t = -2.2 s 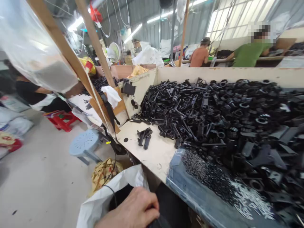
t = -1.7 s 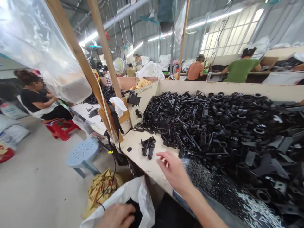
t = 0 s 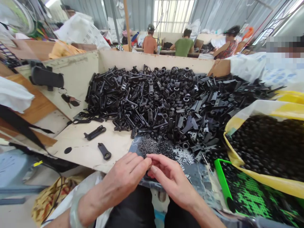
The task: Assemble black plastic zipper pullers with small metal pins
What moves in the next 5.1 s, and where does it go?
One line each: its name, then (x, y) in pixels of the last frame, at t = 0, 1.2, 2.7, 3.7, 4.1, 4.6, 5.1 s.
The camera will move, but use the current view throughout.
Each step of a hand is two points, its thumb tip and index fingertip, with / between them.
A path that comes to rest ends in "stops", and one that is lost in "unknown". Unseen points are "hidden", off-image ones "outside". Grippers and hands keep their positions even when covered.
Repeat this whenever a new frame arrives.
left hand: (144, 168)/(153, 163) (148, 173)/(155, 172) (157, 137)/(157, 139) (154, 175)/(160, 172) (155, 175)/(160, 172) (153, 176)/(147, 154) (153, 171)/(159, 164)
right hand: (149, 166)/(143, 159) (163, 141)/(160, 143) (169, 166)/(162, 162) (166, 168)/(163, 169) (164, 166)/(165, 174) (167, 169)/(163, 167) (165, 169)/(165, 172)

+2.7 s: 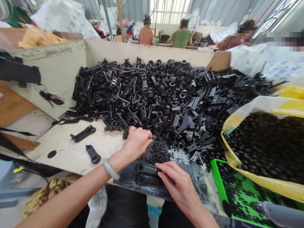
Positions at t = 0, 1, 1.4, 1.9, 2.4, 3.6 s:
left hand: (150, 138)/(150, 140) (147, 181)/(153, 177) (147, 181)/(153, 177) (144, 182)/(137, 160) (145, 177)/(152, 169) (146, 178)/(152, 169)
right hand: (162, 171)/(155, 167) (159, 174)/(156, 175) (157, 172)/(158, 178) (160, 174)/(156, 172) (158, 174)/(158, 177) (157, 174)/(161, 178)

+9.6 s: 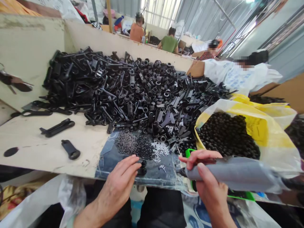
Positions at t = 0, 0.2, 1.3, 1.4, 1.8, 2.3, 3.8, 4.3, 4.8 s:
grey electric screwdriver: (233, 174) (215, 173) (215, 169) (204, 162) (195, 153) (193, 161) (178, 154) (170, 154) (201, 166)
left hand: (133, 170)/(141, 166) (136, 166)/(144, 157) (135, 165)/(144, 157) (136, 164)/(144, 157) (142, 163)/(146, 164) (144, 166)/(147, 170) (142, 164)/(145, 163) (142, 165)/(142, 168) (141, 164)/(146, 159)
right hand: (194, 160)/(198, 159) (187, 160)/(191, 164) (185, 159)/(186, 161) (177, 155)/(179, 157) (167, 146)/(169, 150) (163, 154)/(166, 156) (152, 150)/(157, 151) (143, 152)/(149, 154) (176, 157)/(180, 159)

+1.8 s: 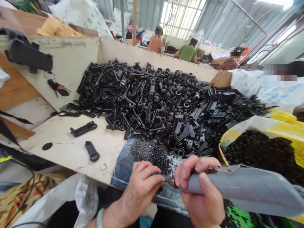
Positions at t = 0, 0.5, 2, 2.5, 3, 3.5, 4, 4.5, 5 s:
grey electric screwdriver: (242, 188) (242, 200) (211, 181) (199, 178) (243, 203) (241, 205) (269, 227) (232, 208) (228, 209)
black plastic puller with ring end: hidden hidden hidden hidden (160, 179) (155, 176) (150, 174) stops
left hand: (162, 180)/(166, 181) (163, 183)/(166, 188) (160, 179)/(163, 179) (159, 179)/(159, 184) (158, 179)/(164, 174) (154, 183)/(164, 180) (163, 194)/(164, 185) (163, 191)/(164, 185) (164, 188)/(165, 195)
right hand: (202, 171)/(202, 174) (197, 180)/(198, 181) (177, 168)/(182, 171) (166, 169)/(173, 172) (206, 183)/(211, 186) (206, 186)/(210, 189) (223, 201)/(222, 200) (197, 190)/(198, 189) (184, 190)/(188, 190)

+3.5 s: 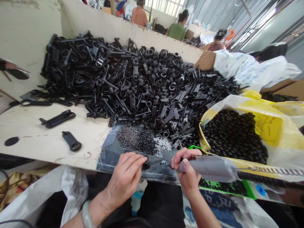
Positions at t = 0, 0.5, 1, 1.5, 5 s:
grey electric screwdriver: (209, 168) (225, 179) (200, 170) (196, 171) hidden
black plastic puller with ring end: (72, 141) (72, 141) (72, 141) (72, 141) (48, 131)
black plastic puller with ring end: (57, 118) (57, 118) (57, 118) (57, 118) (45, 129)
left hand: (139, 163)/(148, 158) (147, 171)/(148, 163) (148, 169)/(149, 163) (148, 166)/(149, 172) (44, 140)/(51, 134)
right hand: (183, 158)/(187, 160) (193, 166)/(193, 165) (172, 161)/(174, 160) (161, 163)/(166, 163) unknown

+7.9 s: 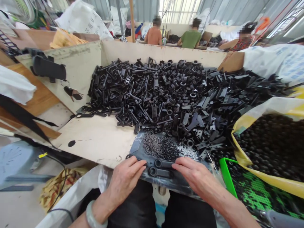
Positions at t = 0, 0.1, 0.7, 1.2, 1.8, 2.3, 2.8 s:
black plastic puller with ring end: (133, 159) (140, 164) hidden hidden (135, 163) stops
black plastic puller with ring end: (160, 172) (160, 172) (159, 172) (161, 172) (168, 170) (172, 174) (166, 172)
left hand: (143, 166)/(146, 163) (140, 166)/(142, 162) (145, 167)/(148, 164) (144, 164)/(149, 160) (159, 169)/(166, 162) (168, 172)/(176, 162) (154, 158)/(164, 152)
right hand: (184, 170)/(172, 170) (180, 170)/(168, 170) (175, 166)/(166, 168) (175, 166)/(165, 165) (213, 202)/(205, 194) (202, 157)/(196, 156) (171, 130)/(170, 134)

